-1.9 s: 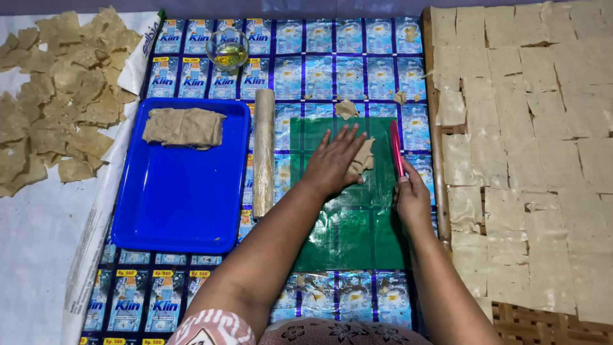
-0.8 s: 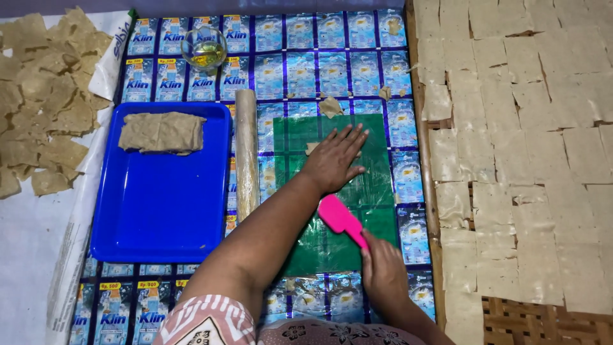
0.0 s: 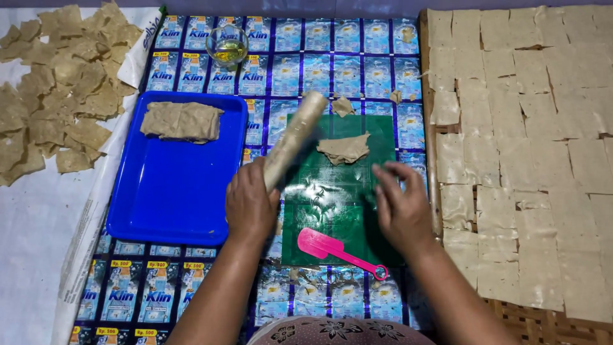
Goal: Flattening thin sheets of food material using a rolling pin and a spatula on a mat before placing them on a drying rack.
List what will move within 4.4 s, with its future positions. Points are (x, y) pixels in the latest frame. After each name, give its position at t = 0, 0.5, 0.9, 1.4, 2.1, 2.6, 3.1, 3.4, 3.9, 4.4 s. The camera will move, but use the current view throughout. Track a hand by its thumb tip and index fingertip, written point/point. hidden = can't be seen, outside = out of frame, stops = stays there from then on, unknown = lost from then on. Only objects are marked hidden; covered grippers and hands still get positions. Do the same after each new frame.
wooden rolling pin: (288, 149) (347, 141) (350, 149) (349, 149) (347, 145) (345, 165) (346, 161) (347, 156) (348, 176) (349, 166)
left hand: (276, 191)/(259, 157) (335, 154)/(338, 129) (328, 132)/(321, 108) (324, 137)/(313, 113) (321, 122)/(313, 97) (318, 173)/(319, 151) (324, 146)/(316, 127) (331, 141)/(316, 113) (326, 184)/(328, 157) (326, 141)/(320, 120)
right hand: (378, 188)/(375, 167) (375, 117)/(381, 127) (380, 136)/(383, 112) (370, 138)/(386, 109) (368, 122)/(376, 95) (373, 176)/(387, 146) (369, 149)/(385, 126) (366, 139)/(375, 115) (373, 190)/(372, 156) (372, 144)/(374, 124)

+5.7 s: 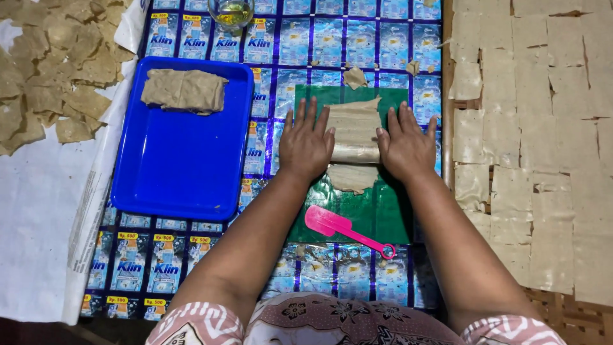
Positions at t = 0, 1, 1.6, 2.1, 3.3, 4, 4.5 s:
wooden rolling pin: (355, 154) (351, 160) (351, 183) (352, 185) (351, 121) (350, 157) (350, 159)
left hand: (332, 130)/(325, 107) (326, 161)/(321, 136) (325, 187)/(324, 158) (323, 190)/(322, 163) (324, 75)/(310, 41) (322, 163)/(320, 136) (321, 143)/(317, 128)
right hand: (380, 130)/(393, 108) (376, 160)/(385, 130) (373, 190)/(392, 157) (376, 191)/(396, 160) (383, 69)/(403, 42) (376, 164)/(392, 134) (381, 145)/(390, 126)

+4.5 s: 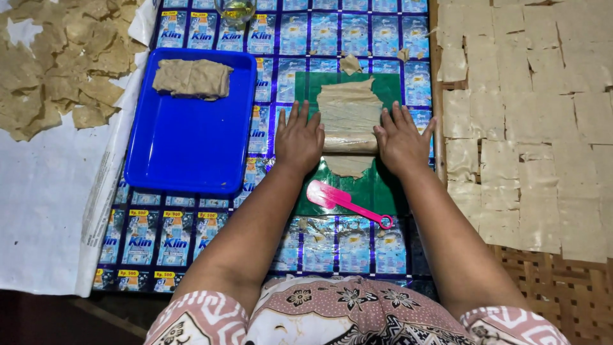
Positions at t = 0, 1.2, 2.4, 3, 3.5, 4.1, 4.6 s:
wooden rolling pin: (350, 144) (349, 118) (352, 138) (347, 166) (349, 168) (314, 127) (286, 122)
pink plastic spatula: (349, 204) (349, 204) (349, 204) (349, 204) (349, 204) (346, 209) (361, 211)
left hand: (321, 127)/(318, 114) (328, 90)/(319, 64) (323, 113)/(318, 102) (321, 175)/(318, 148) (324, 173)/(317, 146) (299, 169)/(280, 147) (285, 167)/(269, 141)
right hand: (379, 129)/(387, 112) (374, 95)/(385, 69) (379, 110)/(387, 96) (371, 176)/(385, 146) (370, 179)/(390, 147) (352, 217)/(355, 198) (361, 226)/(364, 220)

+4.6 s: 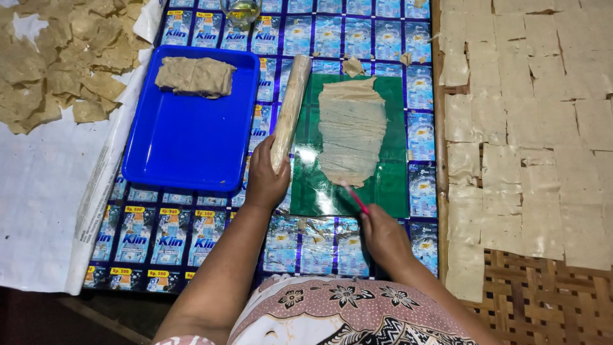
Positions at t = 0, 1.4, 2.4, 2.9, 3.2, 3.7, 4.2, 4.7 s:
pink plastic spatula: (360, 203) (378, 177) (379, 126) (367, 175) (352, 197) (350, 194) (350, 177) (352, 151)
right hand: (360, 218)/(363, 213) (375, 183)/(382, 184) (377, 128)/(383, 129) (363, 181)/(372, 181) (348, 206)/(357, 205) (346, 204)/(356, 200) (346, 184)/(356, 184) (349, 161)/(358, 158)

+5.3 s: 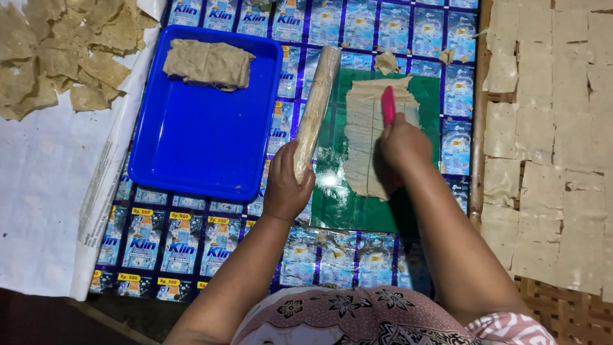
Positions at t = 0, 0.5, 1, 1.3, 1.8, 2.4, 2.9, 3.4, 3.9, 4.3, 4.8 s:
pink plastic spatula: (389, 119) (458, 114) (440, 110) (414, 107) (443, 148) (440, 169) (402, 170) (409, 196) (344, 192) (352, 204) (359, 206)
left hand: (310, 167)/(294, 139) (307, 167)/(294, 140) (307, 167)/(293, 141) (308, 168)/(293, 141) (307, 168)/(293, 141) (307, 169)/(294, 142) (308, 170)/(294, 142) (307, 170)/(293, 144) (310, 172)/(293, 146) (335, 200)/(333, 172) (330, 189)/(331, 160)
right hand: (389, 126)/(396, 123) (459, 118)/(456, 119) (434, 113)/(438, 115) (414, 111)/(414, 109) (434, 151)/(440, 150) (433, 174)/(435, 173) (394, 175)/(399, 172) (409, 197)/(412, 208) (352, 214)/(347, 185) (357, 210)/(348, 187) (367, 202)/(352, 186)

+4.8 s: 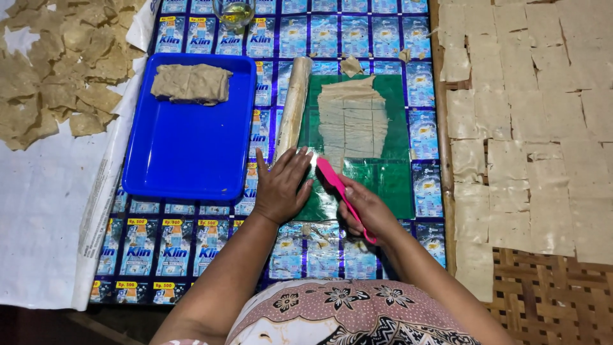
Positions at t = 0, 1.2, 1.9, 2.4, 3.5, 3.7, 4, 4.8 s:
pink plastic spatula: (342, 194) (392, 139) (402, 104) (387, 96) (382, 129) (370, 139) (395, 146) (401, 152)
cut rectangle of thin dough: hidden hidden (356, 129) (356, 129) (362, 120) (358, 140) (350, 134) (382, 180)
left hand: (312, 180)/(310, 151) (330, 180)/(335, 160) (333, 180)/(331, 163) (332, 178)/(330, 161) (329, 118)/(345, 126) (324, 118)/(346, 126) (320, 118)/(343, 126) (352, 140)/(360, 161)
right hand: (348, 189)/(334, 176) (389, 148)/(389, 137) (405, 104)/(407, 102) (384, 99)/(388, 96) (380, 128)/(387, 130) (381, 146)/(378, 134) (399, 156)/(402, 130) (426, 174)/(387, 173)

